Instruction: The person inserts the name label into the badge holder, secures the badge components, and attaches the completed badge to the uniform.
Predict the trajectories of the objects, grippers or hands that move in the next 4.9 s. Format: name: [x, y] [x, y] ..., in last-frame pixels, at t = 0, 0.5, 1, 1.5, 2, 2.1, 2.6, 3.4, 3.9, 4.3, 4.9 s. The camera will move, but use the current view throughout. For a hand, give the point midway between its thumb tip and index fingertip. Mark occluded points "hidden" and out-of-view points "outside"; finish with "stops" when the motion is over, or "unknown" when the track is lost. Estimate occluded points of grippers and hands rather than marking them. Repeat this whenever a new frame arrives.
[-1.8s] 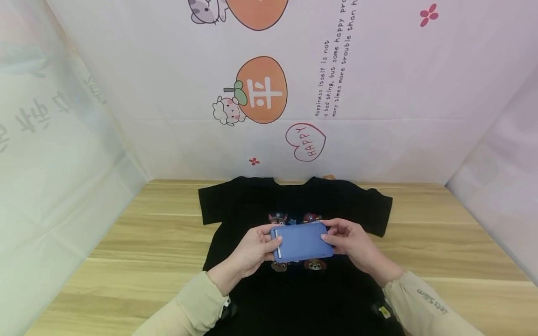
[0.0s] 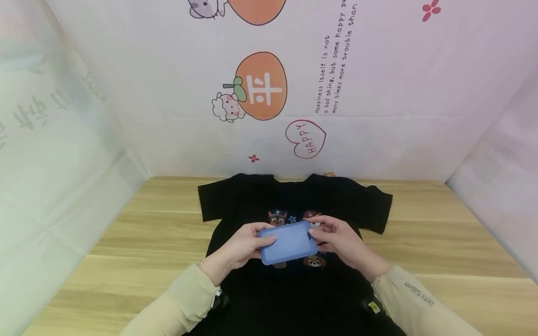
blue badge holder: [288, 243] [272, 236] [260, 238] [256, 240] [257, 239] [258, 239] [263, 239] [272, 239] [281, 237] stops
metal badge clip with clear strap: hidden [313, 237] [313, 237] [313, 237] [313, 236] [313, 237] [311, 237] [312, 235] [312, 222] stops
left hand: [283, 233] [268, 229] [256, 231] [252, 233] [254, 233] [254, 233] [259, 233] [268, 233] [277, 230] stops
right hand: [314, 227] [325, 213] [319, 217] [317, 225] [315, 228] [315, 229] [311, 229] [312, 228] [318, 217] [318, 215] [320, 210]

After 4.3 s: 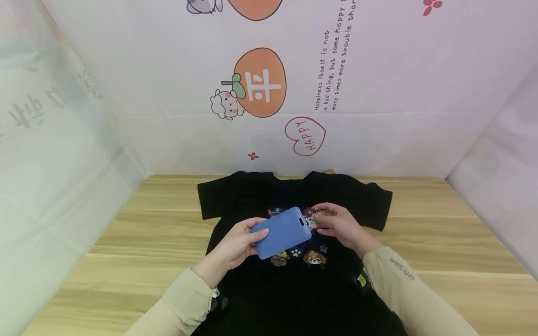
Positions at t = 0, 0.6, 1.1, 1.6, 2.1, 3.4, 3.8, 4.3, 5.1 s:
blue badge holder: [281, 232] [282, 233] [282, 232] [282, 232] [286, 238] [291, 253] [285, 263] [280, 267] [277, 270]
metal badge clip with clear strap: [311, 219] [312, 219] [311, 217] [310, 217] [306, 218] [299, 225] stops
left hand: [276, 226] [276, 226] [278, 226] [278, 226] [279, 231] [299, 237] [301, 238] [299, 236] [300, 241]
right hand: [318, 212] [320, 208] [319, 207] [318, 207] [313, 206] [303, 213] [299, 215] stops

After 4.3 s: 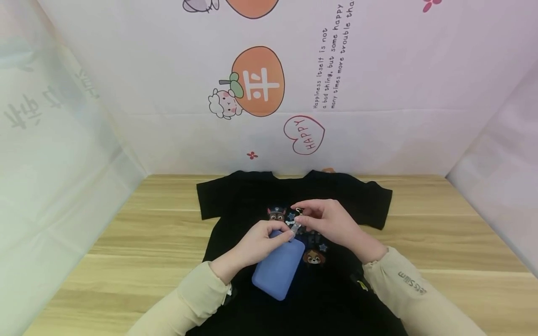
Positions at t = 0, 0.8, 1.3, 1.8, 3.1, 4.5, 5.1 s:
blue badge holder: [279, 267] [276, 270] [277, 277] [279, 277] [294, 275] [297, 261] [302, 263]
metal badge clip with clear strap: [296, 227] [295, 227] [292, 229] [296, 230] [300, 226] [306, 232] [310, 229]
left hand: [299, 236] [299, 241] [293, 244] [296, 244] [304, 241] [310, 244] [315, 246]
right hand: [300, 215] [298, 217] [296, 220] [298, 219] [311, 221] [312, 223] [325, 223]

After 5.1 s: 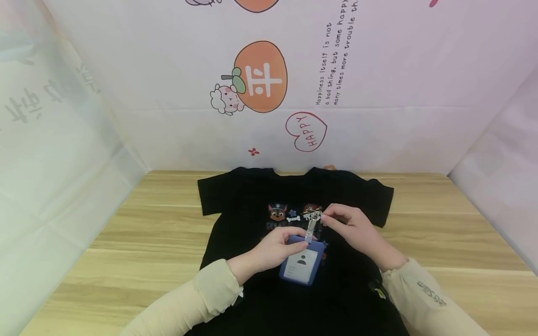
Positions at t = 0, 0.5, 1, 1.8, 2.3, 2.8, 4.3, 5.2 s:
blue badge holder: [303, 260] [310, 265] [315, 262] [307, 260] [307, 262] [307, 266] [291, 272] [300, 264]
metal badge clip with clear strap: [312, 226] [310, 229] [315, 227] [307, 224] [306, 224] [305, 229] [294, 232] [299, 228]
left hand: [316, 243] [319, 246] [317, 227] [309, 212] [308, 214] [308, 218] [298, 222] [302, 217]
right hand: [327, 221] [322, 224] [326, 222] [319, 214] [315, 214] [316, 219] [305, 223] [309, 218]

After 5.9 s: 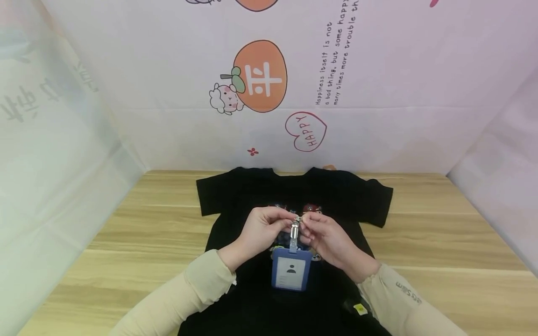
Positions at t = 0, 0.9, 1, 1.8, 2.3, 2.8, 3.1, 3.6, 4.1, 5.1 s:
blue badge holder: [291, 269] [308, 261] [309, 260] [316, 254] [318, 256] [318, 257] [318, 256] [318, 256] [318, 255] [322, 251]
metal badge clip with clear strap: [295, 231] [310, 221] [312, 220] [325, 215] [329, 220] [330, 223] [328, 223] [327, 224] [328, 222] [330, 220]
left hand: [300, 221] [313, 210] [314, 208] [328, 205] [333, 210] [337, 212] [333, 214] [332, 214] [333, 213] [334, 210]
right hand: [308, 222] [331, 209] [336, 203] [346, 189] [349, 195] [347, 204] [344, 210] stops

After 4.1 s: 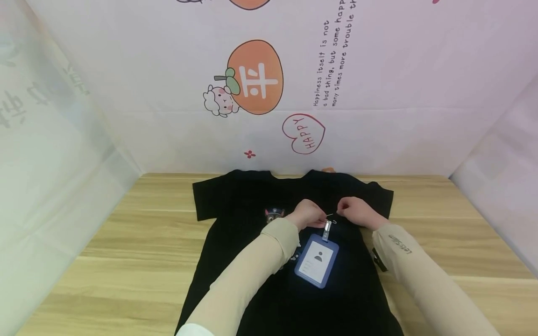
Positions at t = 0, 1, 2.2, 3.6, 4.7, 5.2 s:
blue badge holder: [317, 261] [320, 257] [319, 254] [322, 253] [347, 254] [347, 255]
metal badge clip with clear strap: [327, 227] [329, 224] [329, 220] stops

